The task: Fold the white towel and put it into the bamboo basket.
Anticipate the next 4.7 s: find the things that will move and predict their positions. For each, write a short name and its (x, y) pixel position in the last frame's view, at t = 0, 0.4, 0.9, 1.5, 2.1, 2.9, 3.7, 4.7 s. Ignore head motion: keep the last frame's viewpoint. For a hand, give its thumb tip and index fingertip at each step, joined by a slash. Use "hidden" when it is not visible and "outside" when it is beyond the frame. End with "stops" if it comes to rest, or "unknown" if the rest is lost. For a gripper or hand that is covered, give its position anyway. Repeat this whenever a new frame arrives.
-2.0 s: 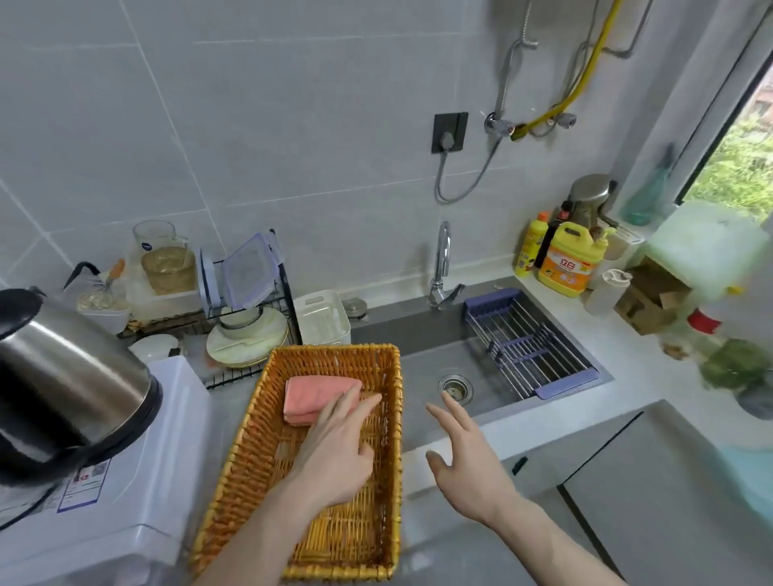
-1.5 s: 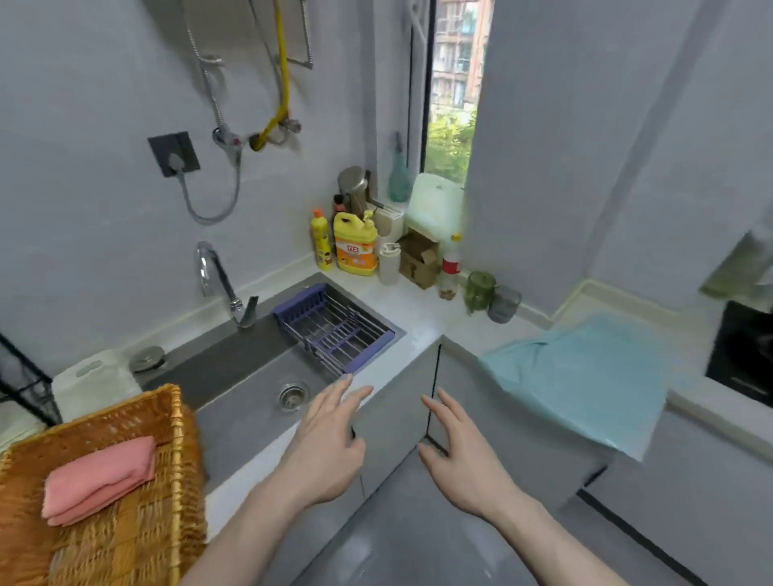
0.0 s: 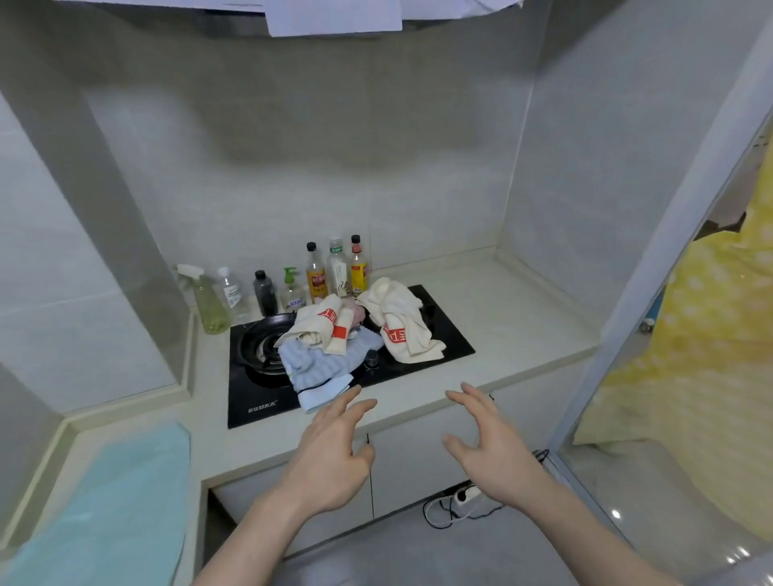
white towel with red lettering: (402, 324) (402, 324) (408, 306) (402, 320) (430, 286) (482, 222) (503, 241) (511, 236)
left hand: (369, 441)/(376, 393) (406, 368)/(410, 337) (432, 328)/(432, 314) (448, 324)/(427, 320) (434, 231)/(440, 224) (484, 135)/(497, 123) (482, 198)/(480, 189) (514, 177)/(507, 184)
right hand: (446, 434)/(446, 390) (473, 362)/(472, 335) (497, 310)/(496, 292) (517, 290)/(507, 277) (506, 272)/(496, 259) (525, 199)/(509, 206) (524, 159)/(526, 167) (542, 184)/(541, 189)

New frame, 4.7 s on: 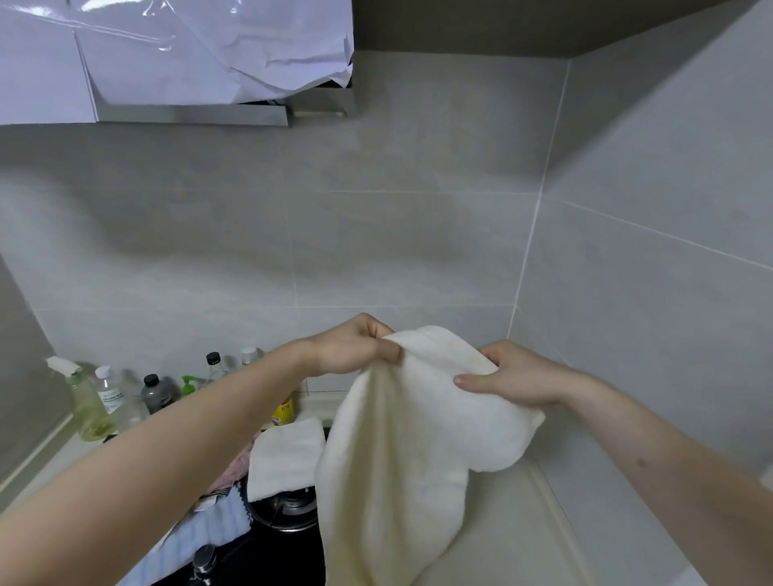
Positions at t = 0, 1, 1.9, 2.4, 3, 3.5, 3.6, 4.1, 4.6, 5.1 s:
white towel with red lettering: (405, 449) (445, 343) (470, 395) (448, 550) (458, 549) (445, 511) (442, 507) (432, 499) stops
left hand: (399, 358)/(385, 368) (397, 214)/(388, 215) (398, 374)/(371, 380) outside (391, 572)/(367, 582) (384, 447)/(379, 451) (381, 436)/(378, 439) (373, 429)/(375, 432) (375, 429)/(374, 425) (410, 556)/(413, 536)
right hand: (456, 378)/(460, 383) (522, 224)/(531, 240) (549, 369)/(565, 383) outside (529, 554)/(530, 555) (504, 460)/(503, 459) (502, 456)/(498, 454) (493, 439)/(481, 430) (495, 437)/(484, 425) (487, 524)/(498, 514)

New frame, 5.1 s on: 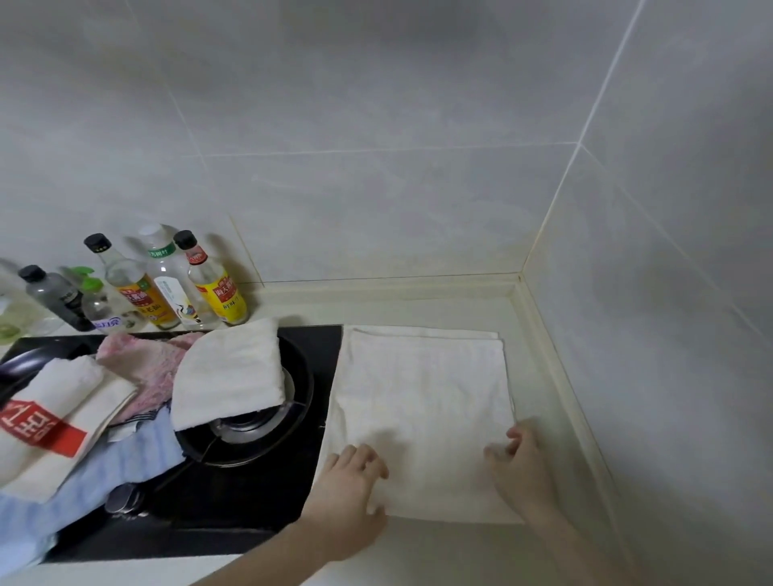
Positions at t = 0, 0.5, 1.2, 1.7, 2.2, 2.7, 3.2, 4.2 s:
white towel with red lettering: (422, 425) (433, 508) (440, 532) (441, 528) (447, 522) (442, 506) (445, 506) (448, 511)
left hand: (381, 504)/(388, 475) outside (339, 436)/(350, 410) (346, 428)/(350, 423) (346, 429)/(349, 425) (345, 404)/(344, 404) (364, 412)/(364, 393) (371, 403)/(383, 402)
right hand: (488, 453)/(505, 440) (521, 585)/(528, 579) (510, 431)/(515, 423) (522, 429)/(519, 427) (519, 404)/(517, 405) (512, 396)/(522, 392) (492, 408)/(494, 387) (491, 414)/(484, 395)

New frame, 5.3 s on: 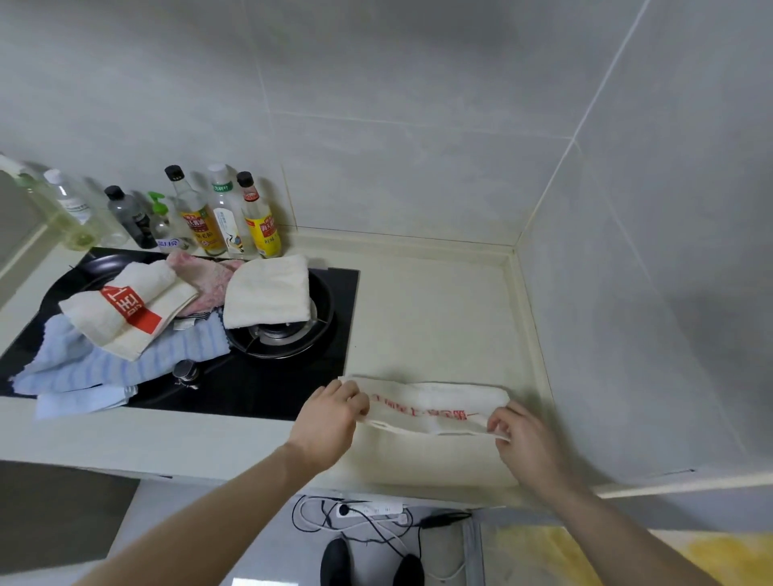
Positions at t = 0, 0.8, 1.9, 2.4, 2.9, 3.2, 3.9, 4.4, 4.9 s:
white towel with red lettering: (426, 429) (422, 440) (421, 440) (424, 442) (446, 434) (438, 437) (411, 442) stops
left hand: (338, 429)/(358, 422) (377, 467)/(388, 441) (434, 489)/(429, 436) (431, 488)/(433, 439) (428, 481)/(422, 443) (412, 452)/(406, 422) (363, 470)/(378, 451) (375, 447)/(379, 431) (380, 419)/(368, 389)
right hand: (510, 447)/(494, 437) (491, 488)/(476, 460) (475, 468)/(484, 430) (487, 446)/(495, 443) (513, 415)/(519, 413) (473, 417)/(471, 406) (387, 440)/(380, 428) (430, 449)/(422, 435) (433, 409)/(440, 400)

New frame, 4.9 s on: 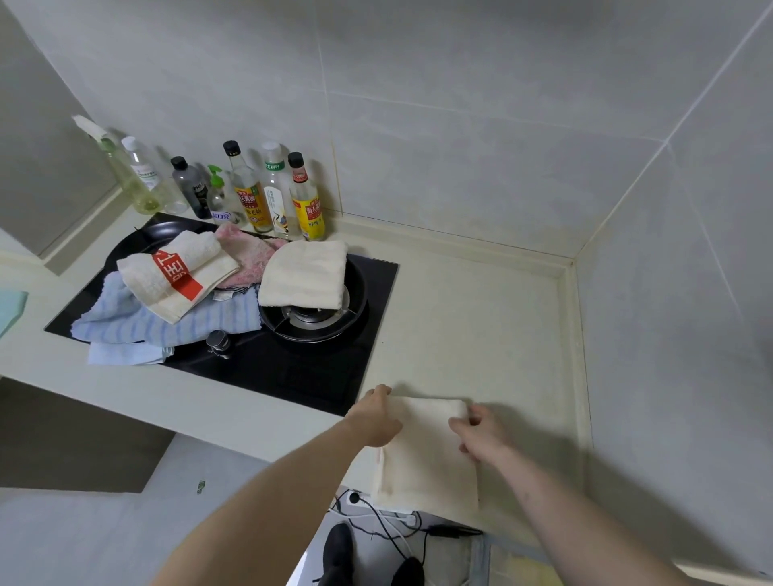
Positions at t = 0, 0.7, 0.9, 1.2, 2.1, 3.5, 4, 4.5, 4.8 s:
white towel with red lettering: (426, 454) (426, 472) (426, 464) (429, 445) (432, 448) (429, 453) (431, 453) (339, 439) (146, 481)
left hand: (395, 422)/(388, 389) (393, 443)/(383, 435) (395, 434)/(387, 410) (398, 417)/(399, 408) (384, 455)/(401, 442) (395, 457)/(384, 449) (392, 464)/(374, 449) (308, 468)/(301, 467) (87, 541)/(95, 531)
right hand: (453, 422)/(462, 414) (453, 454)/(460, 438) (451, 440)/(460, 430) (461, 431)/(463, 414) (464, 476)/(461, 457) (460, 471)/(471, 457) (457, 473)/(469, 453) (371, 433)/(375, 424) (198, 462)/(210, 452)

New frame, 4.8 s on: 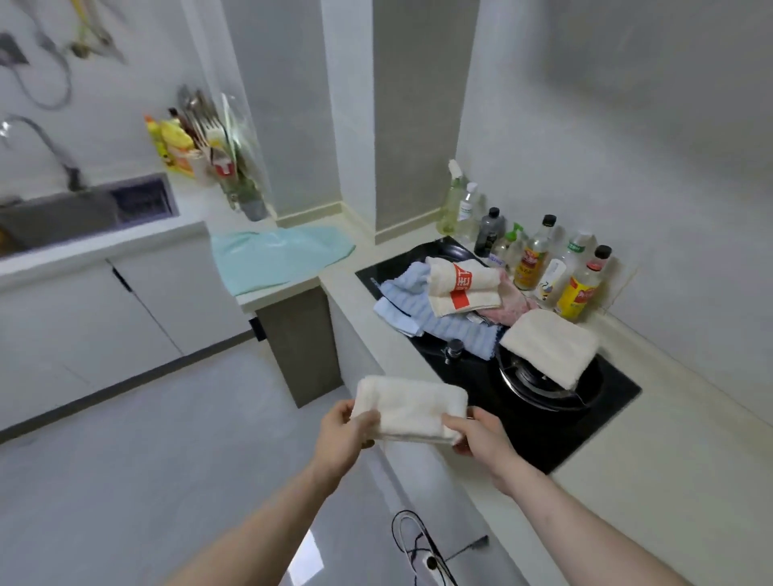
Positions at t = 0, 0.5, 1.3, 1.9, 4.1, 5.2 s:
white towel with red lettering: (411, 408) (194, 336) (12, 265) outside outside outside
left hand: (378, 417)/(370, 414) (152, 350)/(153, 353) outside outside outside outside
right hand: (442, 423)/(446, 422) (223, 335)/(234, 335) (50, 252)/(56, 253) outside outside outside

